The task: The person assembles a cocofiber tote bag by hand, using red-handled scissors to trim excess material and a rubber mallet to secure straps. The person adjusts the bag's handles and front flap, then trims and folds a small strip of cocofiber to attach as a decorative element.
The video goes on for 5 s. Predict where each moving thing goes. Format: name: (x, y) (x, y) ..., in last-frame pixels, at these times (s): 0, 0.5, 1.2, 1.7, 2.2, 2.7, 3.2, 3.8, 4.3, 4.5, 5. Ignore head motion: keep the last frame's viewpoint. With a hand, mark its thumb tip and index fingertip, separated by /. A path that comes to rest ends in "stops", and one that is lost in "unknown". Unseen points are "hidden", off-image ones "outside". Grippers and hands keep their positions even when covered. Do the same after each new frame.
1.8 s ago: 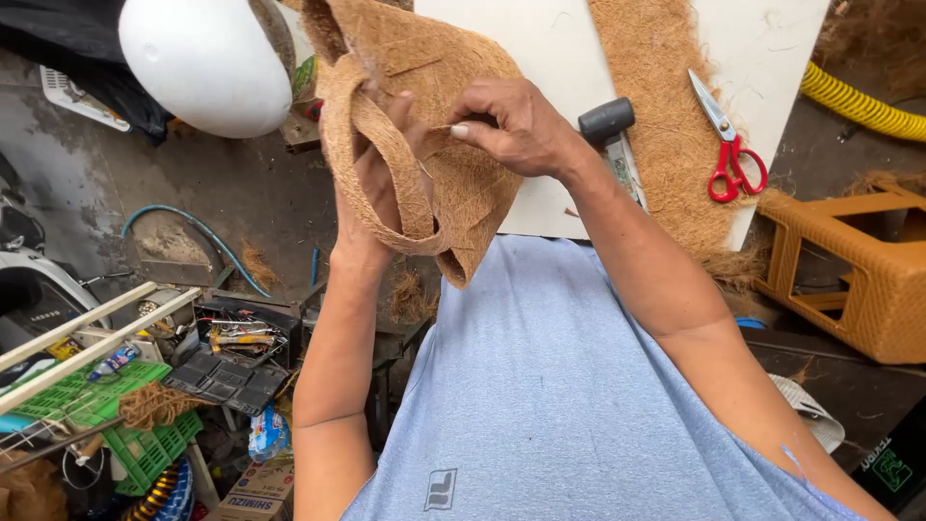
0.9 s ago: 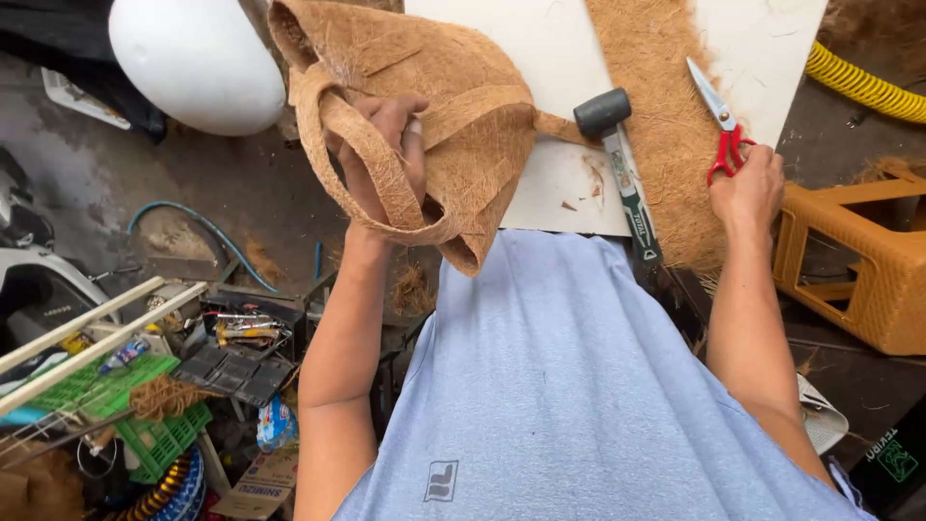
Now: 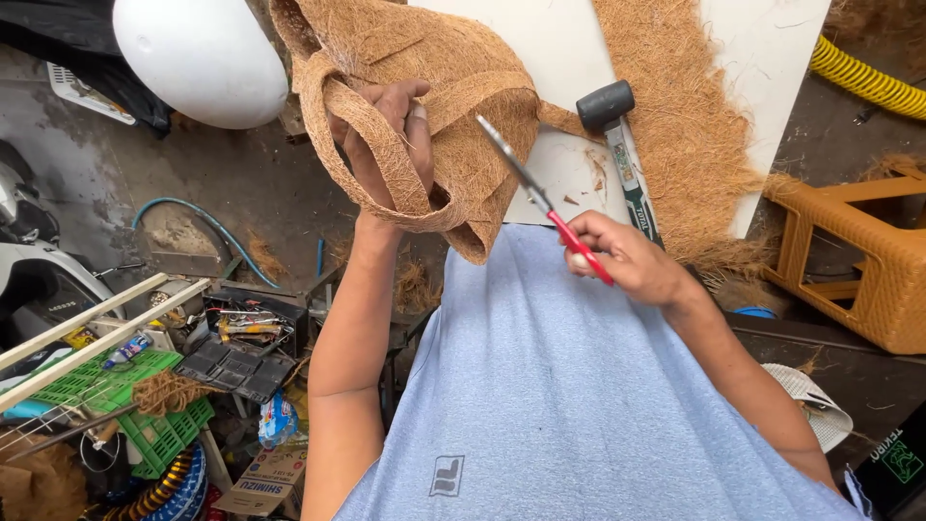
cocofiber tote bag: (425, 110) (425, 112) (422, 112) (420, 118) (419, 122) (419, 118) (420, 120) (406, 131) (403, 130) (397, 119) (433, 77)
red-handled scissors: (544, 204) (497, 207) (502, 185) (494, 187) (494, 190) (497, 188) (515, 173) (705, 84) (612, 136) stops
long cocofiber strip: (525, 94) (523, 93) (522, 94) (519, 95) (519, 96) (520, 94) (541, 78) (547, 214) stops
left hand: (415, 104)/(430, 95) (420, 104)/(431, 91) (415, 108)/(429, 94) (413, 114)/(427, 104) (412, 119)/(428, 106) (406, 114)/(428, 103) (401, 114)/(414, 98) (376, 155)/(380, 113) (395, 131)/(399, 116) (403, 142)/(404, 134) (393, 116)/(413, 101)
right hand: (574, 259)/(567, 252) (522, 258)/(522, 256) (527, 236)/(524, 235) (520, 239)/(519, 238) (521, 240)/(520, 239) (525, 239)/(521, 235) (536, 229)/(531, 224) (693, 120)/(706, 111) (457, 251)/(448, 182) (511, 181)/(480, 164) (553, 77)/(513, 75)

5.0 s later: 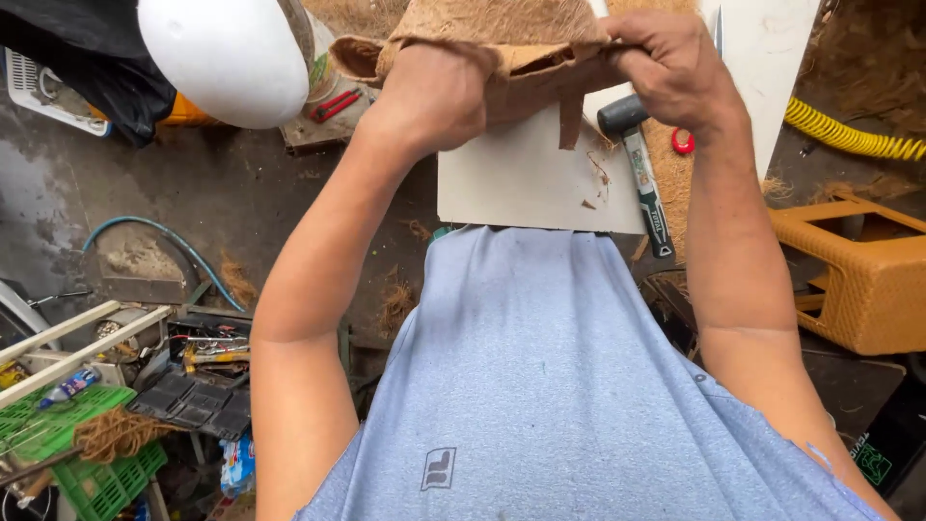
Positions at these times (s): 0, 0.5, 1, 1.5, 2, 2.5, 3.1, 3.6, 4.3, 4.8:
cocofiber tote bag: (506, 58) (481, 72) (469, 144) (459, 153) (449, 159) (458, 149) (461, 145) (476, 146) (505, 53) (497, 57)
left hand: (458, 98)/(477, 85) (461, 25)/(473, 19) (432, 103)/(413, 87) (431, 116)/(412, 99) (419, 95)/(399, 93) (438, 96)/(426, 106) (442, 99)/(421, 102) (447, 104)/(429, 102) (454, 42)/(498, 15) (454, 45)/(470, 38)
right hand: (628, 58)/(588, 56) outside (577, 179)/(577, 165) (478, 150)/(491, 158) (481, 128)/(496, 135) (480, 155)/(496, 164) (487, 150)/(504, 158) (558, 121)/(564, 129) (586, 56)/(601, 5) (591, 45)/outside

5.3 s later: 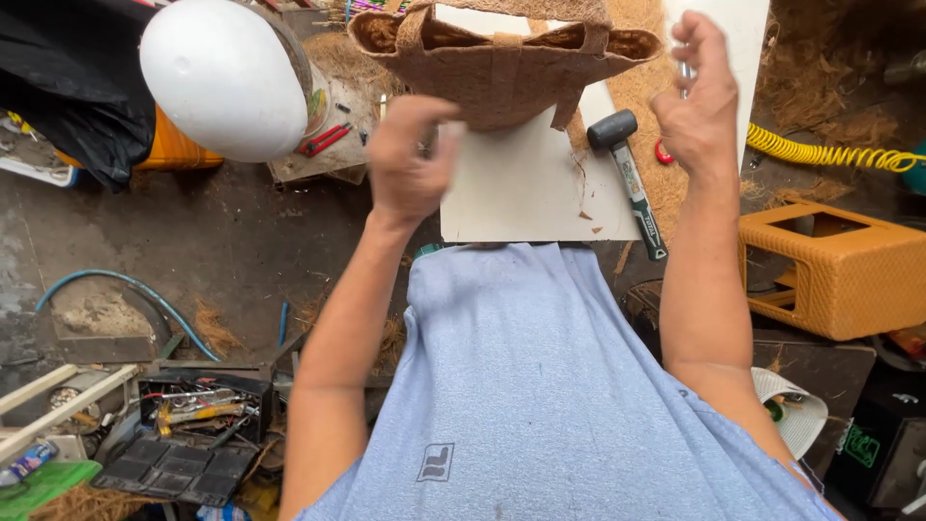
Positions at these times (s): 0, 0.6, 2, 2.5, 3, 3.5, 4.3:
cocofiber tote bag: (503, 65) (518, 140) (456, 180) (515, 159) stops
long cocofiber strip: (576, 130) (576, 130) (576, 130) (799, 31) (656, 88) (611, 102) (621, 116)
left hand: (445, 114)/(443, 104) (411, 162)/(394, 154) (404, 226)/(392, 212) (455, 160)/(450, 145) (444, 143)/(420, 125) (515, 120)/(519, 122) (500, 125)/(505, 121)
right hand: (654, 90)/(674, 20) (603, 171)/(612, 128) (571, 95)/(569, 79) (804, 100)/(808, 72) (722, 119)/(708, 98) (664, 92)/(644, 90) (545, 112)/(545, 119)

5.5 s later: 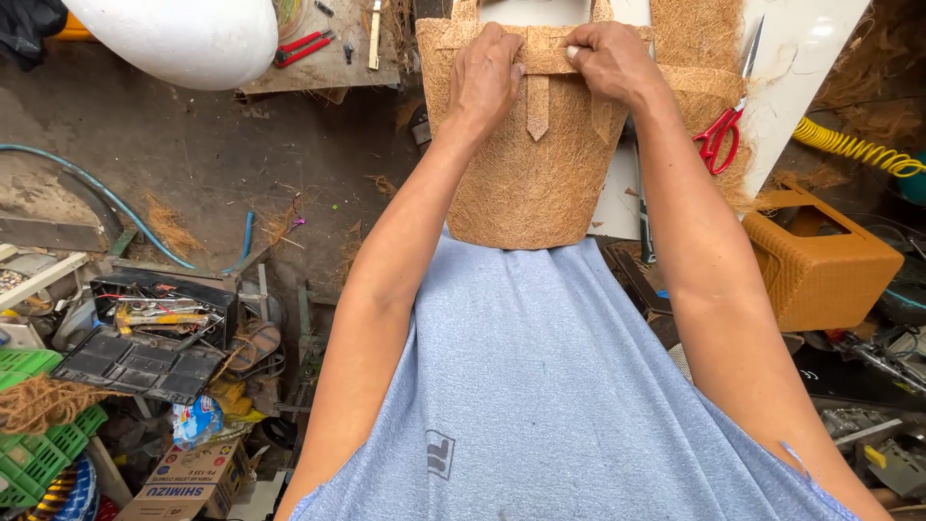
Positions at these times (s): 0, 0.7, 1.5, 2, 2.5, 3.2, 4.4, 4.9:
cocofiber tote bag: (530, 137) (524, 142) (522, 142) (526, 148) (610, 97) (589, 126) (577, 133) (575, 132)
long cocofiber strip: (666, 78) (661, 63) (663, 65) (671, 65) (797, 86) (757, 144) (761, 135) (761, 134)
left hand: (518, 62)/(513, 62) (514, 34)/(519, 18) (519, 42)/(518, 41) (513, 55)/(525, 43) (574, 68)/(621, 61) (508, 125)/(586, 86) (500, 135)/(586, 76) (496, 138)/(575, 84)
right hand: (568, 55)/(559, 53) (565, 43)/(560, 42) (565, 48)/(557, 50) (571, 59)/(579, 53) (653, 83)/(674, 61) (637, 142)/(624, 137) (637, 135)/(618, 135) (632, 145)/(616, 147)

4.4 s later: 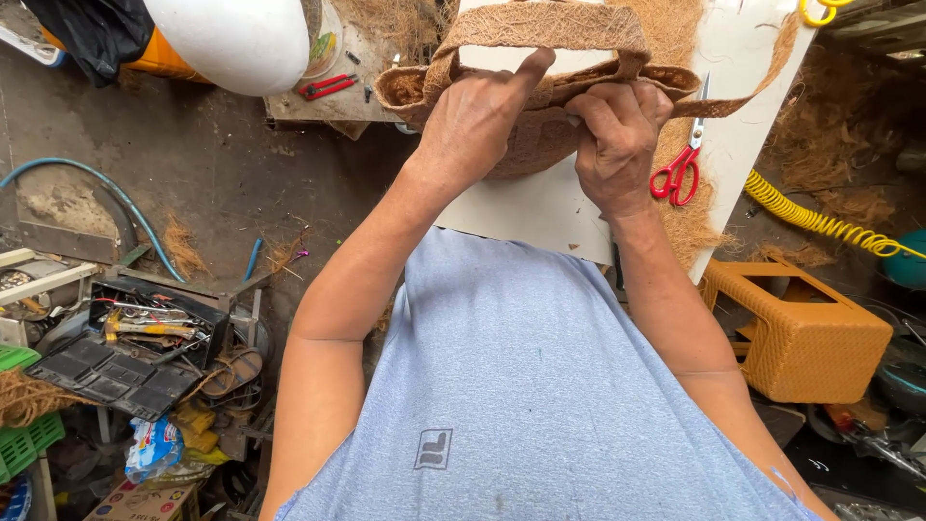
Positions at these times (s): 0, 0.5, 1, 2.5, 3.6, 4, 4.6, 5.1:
cocofiber tote bag: (535, 98) (534, 98) (527, 110) (504, 164) (526, 192) (542, 211) (543, 200) (544, 208)
long cocofiber strip: (690, 109) (689, 107) (691, 106) (663, 93) (687, 115) (704, 128) (700, 118) (725, 120)
left hand: (476, 111)/(543, 54) (472, 112)/(535, 61) (472, 106)/(545, 48) (476, 75)/(520, 66) (506, 113)/(541, 105) (520, 125)/(553, 117) (523, 121)/(553, 107) (510, 123)/(542, 111)
right hand: (588, 107)/(571, 105) (584, 116)/(570, 114) (583, 110)/(571, 108) (563, 105)/(573, 112) (588, 130)/(580, 134) (608, 141)/(597, 145) (612, 138)/(602, 140) (627, 132)/(615, 135)

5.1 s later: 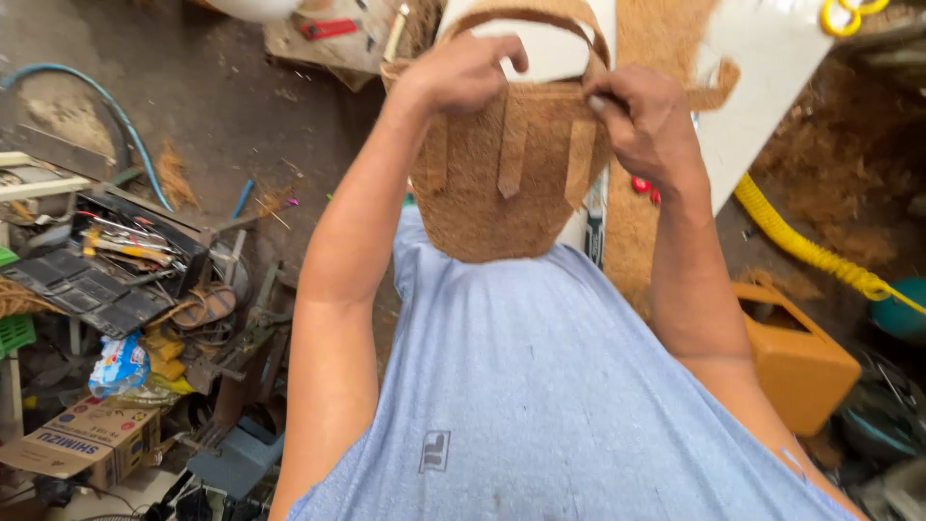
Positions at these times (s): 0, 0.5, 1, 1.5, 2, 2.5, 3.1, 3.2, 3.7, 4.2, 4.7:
cocofiber tote bag: (503, 166) (507, 156) (505, 155) (514, 141) (521, 99) (512, 104) (496, 109) (499, 111) (500, 112) (495, 116) (484, 110)
long cocofiber strip: (699, 98) (675, 99) (669, 99) (688, 97) (700, 88) (670, 132) (626, 157) (628, 158) (610, 161) (588, 182) (609, 191)
left hand: (481, 68)/(520, 64) (501, 74)/(530, 62) (471, 80)/(530, 61) (477, 82)/(536, 59) (466, 98)/(533, 53) (457, 132)/(518, 83) (438, 134)/(499, 100) (440, 134)/(500, 100) (446, 134)/(503, 97) (442, 136)/(504, 94) (429, 120)/(492, 88)
right hand: (597, 96)/(584, 97) (566, 90)/(562, 94) (565, 92)/(561, 91) (578, 91)/(573, 89) (575, 89)/(574, 79) (537, 132)/(549, 100) (562, 186)/(567, 166) (538, 174)/(538, 153) (505, 156)/(526, 151) (509, 165)/(510, 164) (524, 158)/(527, 155)

